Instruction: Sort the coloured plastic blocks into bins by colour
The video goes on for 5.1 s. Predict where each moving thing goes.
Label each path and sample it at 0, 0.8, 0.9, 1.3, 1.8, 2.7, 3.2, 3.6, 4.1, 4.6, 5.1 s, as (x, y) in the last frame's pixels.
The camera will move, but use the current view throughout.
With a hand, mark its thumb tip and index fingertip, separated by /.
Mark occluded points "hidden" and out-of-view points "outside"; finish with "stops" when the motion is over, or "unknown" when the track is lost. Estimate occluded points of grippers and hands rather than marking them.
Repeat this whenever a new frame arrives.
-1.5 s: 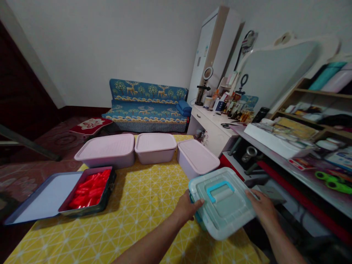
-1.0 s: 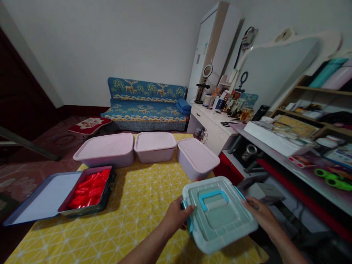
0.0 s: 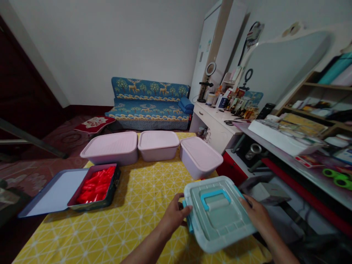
clear lid with blue handle: (219, 210) (222, 210) (224, 209) (234, 201) (230, 198) (221, 191) stops
teal storage box: (190, 222) (196, 223) (198, 222) (200, 209) stops
blue hinged tin: (96, 188) (96, 188) (96, 188) (96, 188) (96, 188) (95, 185) (83, 187) (80, 189) stops
left hand: (195, 204)/(187, 197) (201, 209)/(191, 209) (202, 208)/(192, 208) (177, 200)/(175, 198) (54, 214)/(54, 216) (110, 187)/(102, 175) (96, 196)/(91, 181) (110, 196)/(110, 185) (140, 199)/(141, 186) stops
right hand: (240, 198)/(238, 196) (243, 196)/(241, 195) (245, 195)/(244, 194) (252, 192)/(252, 194) unknown

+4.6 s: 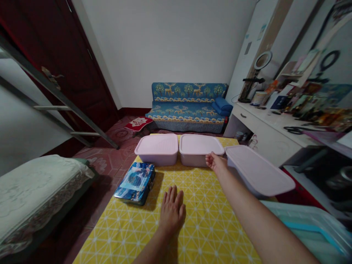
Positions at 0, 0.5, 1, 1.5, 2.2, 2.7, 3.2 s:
pink bin lid: (202, 144) (201, 144) (202, 144) (179, 134) (152, 142) stops
lavender plastic bin: (200, 158) (200, 158) (200, 158) (200, 158) (201, 151) (203, 157) (201, 189)
pile of orange blocks: hidden hidden hidden (205, 151) (198, 150) (198, 157) (196, 191)
left hand: (181, 206)/(182, 191) (182, 205)/(182, 191) (183, 205)/(182, 191) (182, 205)/(182, 191) (182, 205)/(182, 191) (185, 206)/(183, 192) (173, 206)/(166, 190)
right hand: (210, 152)/(210, 155) (207, 152)/(208, 155) (208, 150)/(211, 150) (188, 144)/(192, 145) (185, 153)/(184, 148) (195, 172)/(192, 172) (192, 216)/(185, 219)

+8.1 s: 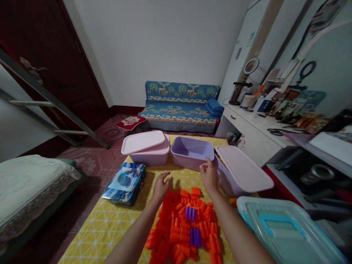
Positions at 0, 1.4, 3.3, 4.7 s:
pink bin lid: (143, 142) (143, 142) hidden outside
left hand: (170, 179)/(171, 173) (164, 187)/(168, 186) unknown
right hand: (201, 166)/(206, 157) (195, 164)/(196, 159) outside (148, 246)/(143, 242)

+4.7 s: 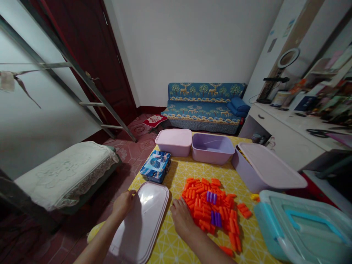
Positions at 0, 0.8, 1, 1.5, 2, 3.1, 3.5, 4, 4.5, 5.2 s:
pink bin lid: (140, 221) (138, 218) (136, 217) (160, 188) stops
pink bin lid: (174, 137) (174, 137) (174, 137) (174, 137) (174, 137) (177, 133) (174, 131) (147, 150) (139, 205) (141, 207)
left hand: (134, 196)/(137, 194) (131, 201)/(128, 205) (126, 200)/(124, 203) (162, 148)/(159, 145) (172, 144)/(173, 144) (157, 135)/(155, 135) (157, 133)/(155, 135) (121, 159)/(120, 158) (114, 213)/(110, 213) (118, 208)/(114, 208)
right hand: (175, 214)/(170, 211) (176, 215)/(170, 211) (176, 215)/(170, 212) (175, 215)/(169, 213) (181, 207)/(173, 206) (184, 211)/(175, 210) (184, 210)/(176, 209) stops

